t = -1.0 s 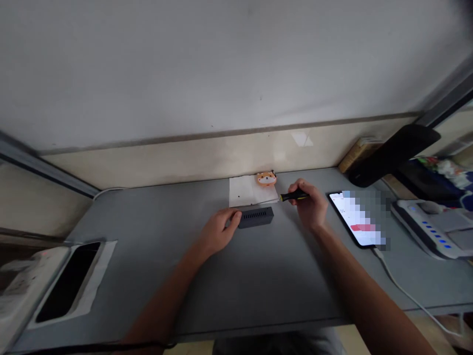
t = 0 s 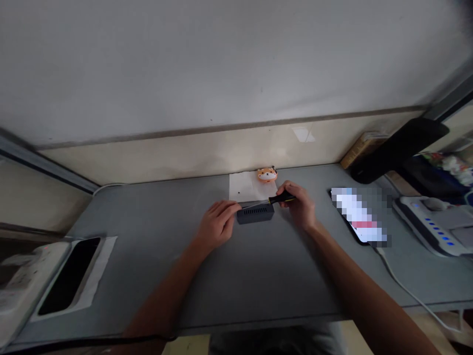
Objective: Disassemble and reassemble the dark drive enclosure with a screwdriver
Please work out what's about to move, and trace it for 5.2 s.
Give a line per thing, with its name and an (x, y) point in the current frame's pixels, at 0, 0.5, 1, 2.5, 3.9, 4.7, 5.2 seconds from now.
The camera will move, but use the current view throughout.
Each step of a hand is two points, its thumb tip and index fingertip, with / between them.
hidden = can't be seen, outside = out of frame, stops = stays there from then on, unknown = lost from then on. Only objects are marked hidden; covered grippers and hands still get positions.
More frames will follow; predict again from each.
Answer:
black and yellow screwdriver: (272, 200) (263, 193) (275, 193) (299, 190) stops
left hand: (229, 212)/(242, 211) (228, 212)/(243, 205) (235, 218)/(249, 211) (252, 221)/(267, 209) (228, 208)/(240, 208) (239, 219)/(245, 208) (242, 223)/(247, 208)
right hand: (284, 187)/(279, 196) (268, 185)/(263, 193) (289, 180)/(284, 190) (311, 183)/(312, 186) (307, 180)/(309, 185) stops

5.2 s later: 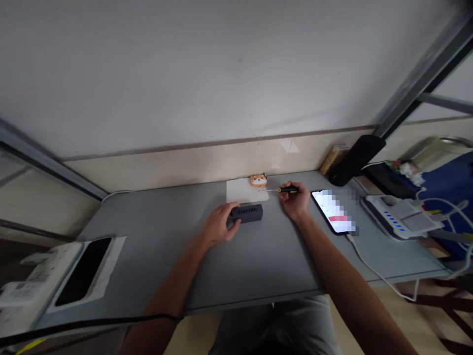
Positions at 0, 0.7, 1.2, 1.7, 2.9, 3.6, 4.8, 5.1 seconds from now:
black and yellow screwdriver: (282, 189) (288, 207) (276, 220) (259, 228) (278, 202) (277, 198) (264, 203) (281, 199)
dark drive enclosure base: (247, 214) (250, 221) (250, 222) (250, 223) (249, 223) (244, 227) (241, 231) (249, 228)
dark enclosure cover with red lettering: hidden (251, 218) (251, 219) (250, 219) (249, 220) (245, 225) (242, 229) (250, 226)
left hand: (238, 220)/(242, 207) (240, 216)/(244, 210) (239, 214)/(245, 211) (238, 214)/(246, 206) (235, 195)/(234, 198) (240, 221)/(242, 205) (238, 215)/(237, 217) (242, 216)/(237, 219)
right hand: (289, 182)/(292, 187) (289, 189)/(289, 205) (274, 204)/(277, 224) (258, 217)/(258, 233) (287, 187)/(279, 197) (285, 184)/(278, 196) (268, 193)/(263, 204) (289, 184)/(282, 198)

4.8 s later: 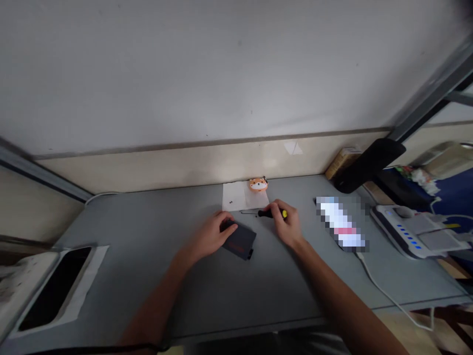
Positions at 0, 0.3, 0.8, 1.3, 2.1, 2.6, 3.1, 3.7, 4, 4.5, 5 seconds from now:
black and yellow screwdriver: (265, 213) (284, 209) (276, 211) (277, 208) (290, 202) (285, 224) (266, 238) (282, 223) (274, 223) (271, 224) (277, 223)
dark drive enclosure base: (238, 241) (247, 238) (247, 237) (246, 237) (246, 236) (253, 236) (245, 236) (246, 233) stops
dark enclosure cover with red lettering: (239, 239) (248, 235) (248, 234) (246, 234) (247, 233) (256, 232) (260, 228) (277, 222) stops
left hand: (235, 225)/(234, 226) (239, 226)/(233, 229) (243, 222)/(244, 215) (229, 207)/(231, 209) (240, 251)/(246, 222) (247, 249)/(253, 222) (245, 250)/(251, 216) (246, 239)/(251, 219) (249, 238)/(250, 219) (236, 237)/(244, 224) (247, 238)/(248, 237)
right hand: (270, 203)/(263, 214) (293, 193)/(284, 207) (286, 196)/(277, 209) (289, 193)/(279, 205) (306, 191)/(294, 200) (290, 204)/(287, 223) (267, 225)/(263, 244) (291, 205)/(279, 223) (279, 208)/(272, 226) (276, 208)/(268, 228) (286, 203)/(275, 220)

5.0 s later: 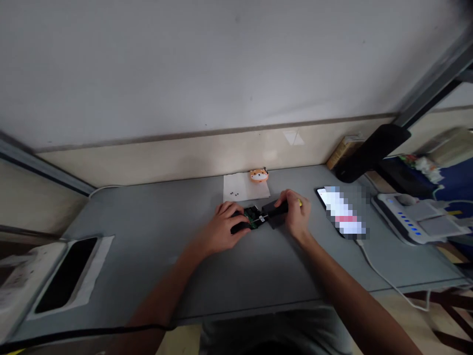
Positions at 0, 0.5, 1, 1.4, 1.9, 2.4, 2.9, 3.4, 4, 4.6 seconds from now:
black and yellow screwdriver: (277, 211) (286, 201) (292, 193) (289, 194) (292, 193) (285, 196) (281, 198) (279, 199) (290, 193) (276, 198)
dark drive enclosure base: (246, 222) (246, 221) (242, 221) (246, 219) (245, 217) (242, 217) (240, 214) stops
green circuit board: (251, 219) (251, 220) (245, 220) (251, 218) (249, 215) (262, 245) stops
left hand: (247, 227)/(249, 226) (248, 213)/(249, 215) (250, 192)/(251, 191) (257, 225)/(257, 205) (252, 219)/(256, 201) (261, 251)/(265, 233) (229, 211)/(234, 210) (224, 211)/(230, 212) (225, 211)/(231, 211) (259, 251)/(259, 249)
right hand: (287, 192)/(276, 208) (303, 182)/(290, 196) (309, 180)/(297, 188) (306, 182)/(296, 188) (312, 182)/(299, 189) (303, 184)/(293, 190) (298, 186)/(288, 194) (297, 185)/(286, 193) (310, 181)/(297, 189) (290, 179)/(279, 194)

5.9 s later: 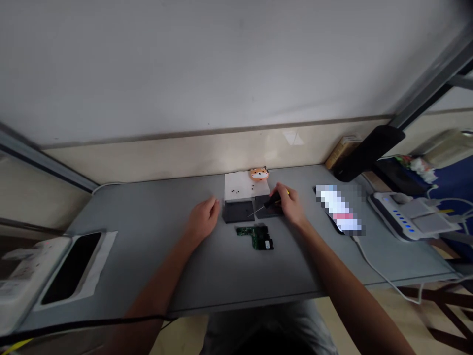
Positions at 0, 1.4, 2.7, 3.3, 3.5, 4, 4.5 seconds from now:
left hand: (217, 202)/(212, 214) (205, 197)/(200, 209) (224, 208)/(228, 202) stops

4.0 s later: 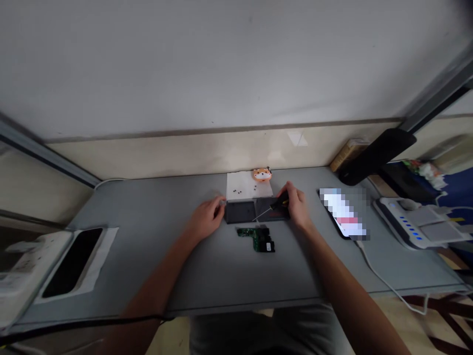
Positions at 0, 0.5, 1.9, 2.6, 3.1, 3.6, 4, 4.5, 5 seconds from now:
black and yellow screwdriver: (275, 204) (276, 205) (264, 207) (266, 214) (268, 213) (269, 214) (300, 195) (274, 184) (273, 185)
green circuit board: (259, 239) (259, 239) (241, 199) (244, 209) (245, 210) (246, 212) (249, 213) stops
left hand: (222, 206)/(227, 202) (224, 206)/(227, 202) (223, 209)/(227, 206) (223, 209)/(228, 207) (224, 209)/(228, 207) (225, 208)/(229, 207) (226, 203)/(229, 200) (252, 224)/(254, 206) (249, 222)/(253, 205)
right hand: (285, 179)/(279, 198) (285, 179)/(278, 198) (249, 211)/(247, 202) (250, 218)/(248, 209) (250, 218)/(249, 210) (251, 221)/(248, 210) (301, 174)/(288, 178) (282, 168)/(275, 183) (284, 169)/(275, 183)

